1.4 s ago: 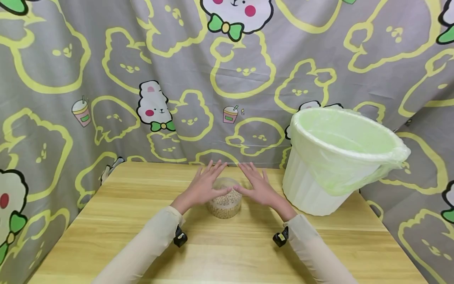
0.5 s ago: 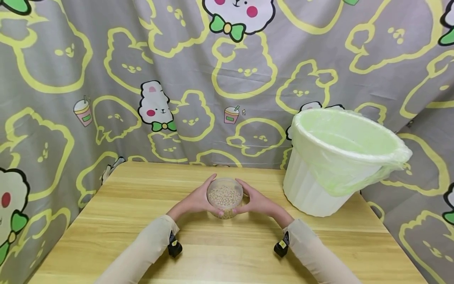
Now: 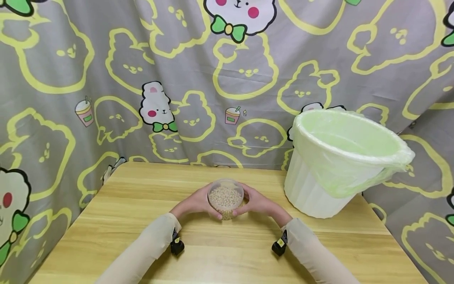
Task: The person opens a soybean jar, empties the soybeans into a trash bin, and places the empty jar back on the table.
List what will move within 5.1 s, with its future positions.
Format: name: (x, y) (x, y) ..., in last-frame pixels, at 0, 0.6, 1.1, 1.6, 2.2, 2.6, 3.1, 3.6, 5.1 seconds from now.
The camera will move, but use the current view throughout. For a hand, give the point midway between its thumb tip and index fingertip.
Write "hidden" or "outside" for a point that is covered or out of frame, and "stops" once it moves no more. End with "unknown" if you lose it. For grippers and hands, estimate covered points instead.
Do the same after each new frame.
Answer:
clear plastic soybean jar: (226, 198) (231, 189) (242, 163) (241, 160) (245, 157) (246, 158) (245, 159) (243, 161) (248, 160)
round translucent jar lid: (226, 194) (231, 185) (243, 156) (242, 153) (246, 151) (246, 152) (246, 154) (244, 155) (249, 155)
left hand: (223, 201) (229, 190) (240, 162) (240, 159) (240, 156) (242, 158) (241, 160) (242, 161) (247, 162)
right hand: (231, 198) (238, 188) (250, 164) (249, 161) (251, 153) (248, 154) (248, 157) (247, 157) (251, 155)

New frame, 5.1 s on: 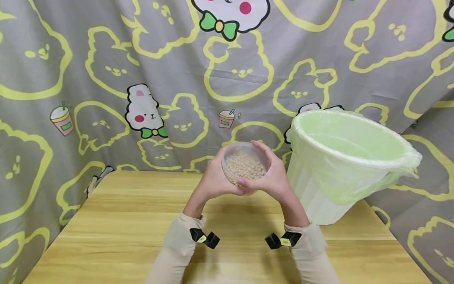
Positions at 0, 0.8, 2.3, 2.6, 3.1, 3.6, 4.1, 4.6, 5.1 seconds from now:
clear plastic soybean jar: (244, 167) (247, 167) (246, 169) (243, 174) (219, 158) (207, 151) (212, 151) stops
round translucent jar lid: (245, 162) (248, 162) (249, 164) (251, 166) (258, 162) (256, 176) (256, 195) (259, 207) (260, 208)
left hand: (244, 168) (247, 168) (247, 170) (244, 174) (221, 157) (206, 149) (211, 151) unknown
right hand: (247, 162) (248, 161) (248, 164) (249, 167) (255, 163) (254, 176) (256, 194) (260, 205) (260, 207)

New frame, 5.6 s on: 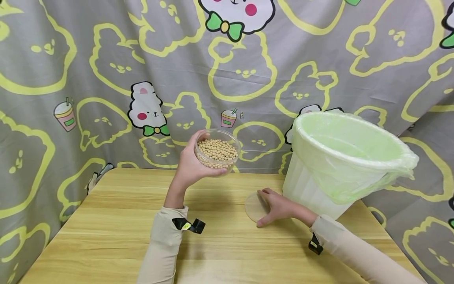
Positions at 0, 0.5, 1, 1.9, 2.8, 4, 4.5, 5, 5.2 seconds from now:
clear plastic soybean jar: (217, 151) (218, 152) (219, 153) (225, 156) (271, 124) (294, 111) (300, 109) stops
left hand: (216, 150) (217, 151) (218, 152) (225, 156) (270, 119) (299, 107) (304, 106) stops
right hand: (259, 207) (259, 208) (257, 192) (321, 143) (324, 145) stops

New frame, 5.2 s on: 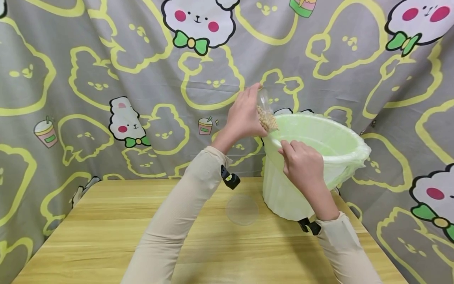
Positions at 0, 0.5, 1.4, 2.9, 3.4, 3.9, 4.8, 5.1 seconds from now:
clear plastic soybean jar: (262, 111) (262, 112) (265, 112) (268, 111) (271, 111) (272, 112) stops
left hand: (265, 108) (267, 109) (270, 109) (273, 110) stops

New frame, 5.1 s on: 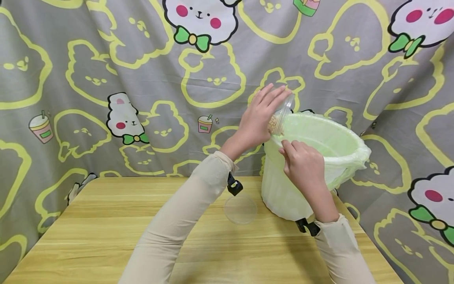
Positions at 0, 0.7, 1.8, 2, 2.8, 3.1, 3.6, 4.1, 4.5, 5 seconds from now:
clear plastic soybean jar: (277, 110) (281, 110) (285, 110) (285, 111) (289, 112) (292, 113) (293, 111) (290, 108) (287, 112) (285, 111)
left hand: (278, 110) (282, 111) (284, 107) (284, 106) (289, 111) (293, 111) (292, 110) (290, 106) (289, 109) (287, 109)

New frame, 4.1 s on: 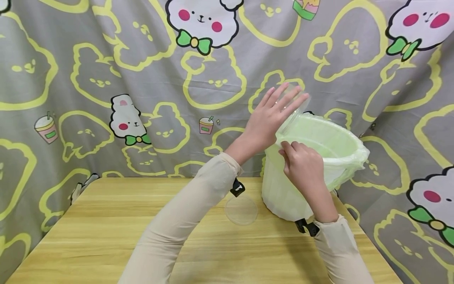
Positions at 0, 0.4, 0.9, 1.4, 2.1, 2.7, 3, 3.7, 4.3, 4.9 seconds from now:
clear plastic soybean jar: (289, 110) (287, 114) (285, 112) (271, 115) (213, 134) (177, 160) (170, 170) (170, 189) stops
left hand: (290, 107) (288, 110) (287, 110) (272, 111) (210, 134) (173, 159) (168, 169) (165, 185) (166, 190) (165, 192)

